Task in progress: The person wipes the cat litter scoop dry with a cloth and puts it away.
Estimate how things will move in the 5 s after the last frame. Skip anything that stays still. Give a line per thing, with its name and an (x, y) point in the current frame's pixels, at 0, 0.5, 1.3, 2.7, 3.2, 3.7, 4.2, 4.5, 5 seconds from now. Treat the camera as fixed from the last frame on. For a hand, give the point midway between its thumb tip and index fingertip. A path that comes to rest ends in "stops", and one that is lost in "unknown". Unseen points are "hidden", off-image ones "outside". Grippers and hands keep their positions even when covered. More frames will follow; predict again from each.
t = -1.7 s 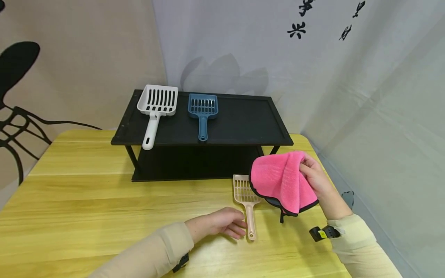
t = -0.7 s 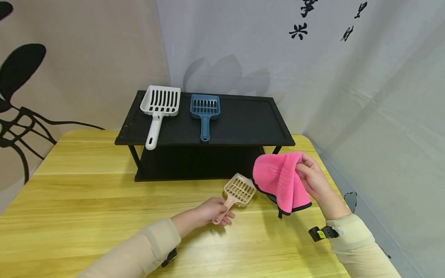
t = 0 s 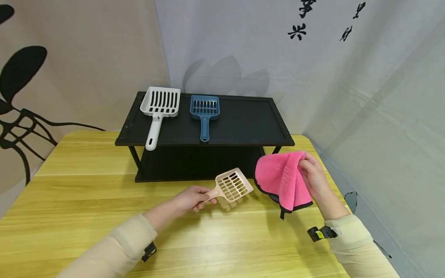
beige cat litter scoop: (228, 188) (232, 179) (237, 189) (228, 185) (230, 185) (229, 184) (225, 181) stops
pink cloth with black trim: (284, 181) (274, 180) (257, 187) (273, 186) (261, 191) (258, 191) (258, 190) (268, 191) (253, 195)
left hand: (209, 194) (210, 183) (220, 188) (207, 184) (212, 184) (212, 183) (207, 180) (202, 178) (209, 179)
right hand: (292, 159) (277, 159) (242, 170) (265, 166) (239, 179) (229, 185) (244, 183) (257, 176) (229, 190)

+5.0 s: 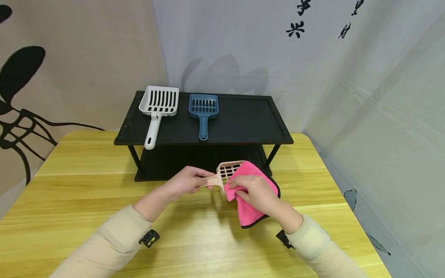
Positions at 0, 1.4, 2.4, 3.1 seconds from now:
beige cat litter scoop: (225, 177) (235, 205) (238, 201) (234, 193)
pink cloth with black trim: (252, 193) (247, 188) (246, 184) (242, 188)
left hand: (208, 178) (211, 197) (209, 192) (207, 186)
right hand: (228, 189) (240, 172) (246, 164) (239, 164)

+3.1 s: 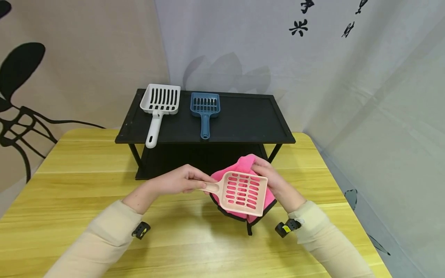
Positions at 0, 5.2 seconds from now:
beige cat litter scoop: (236, 192) (248, 120)
left hand: (208, 186) (249, 155)

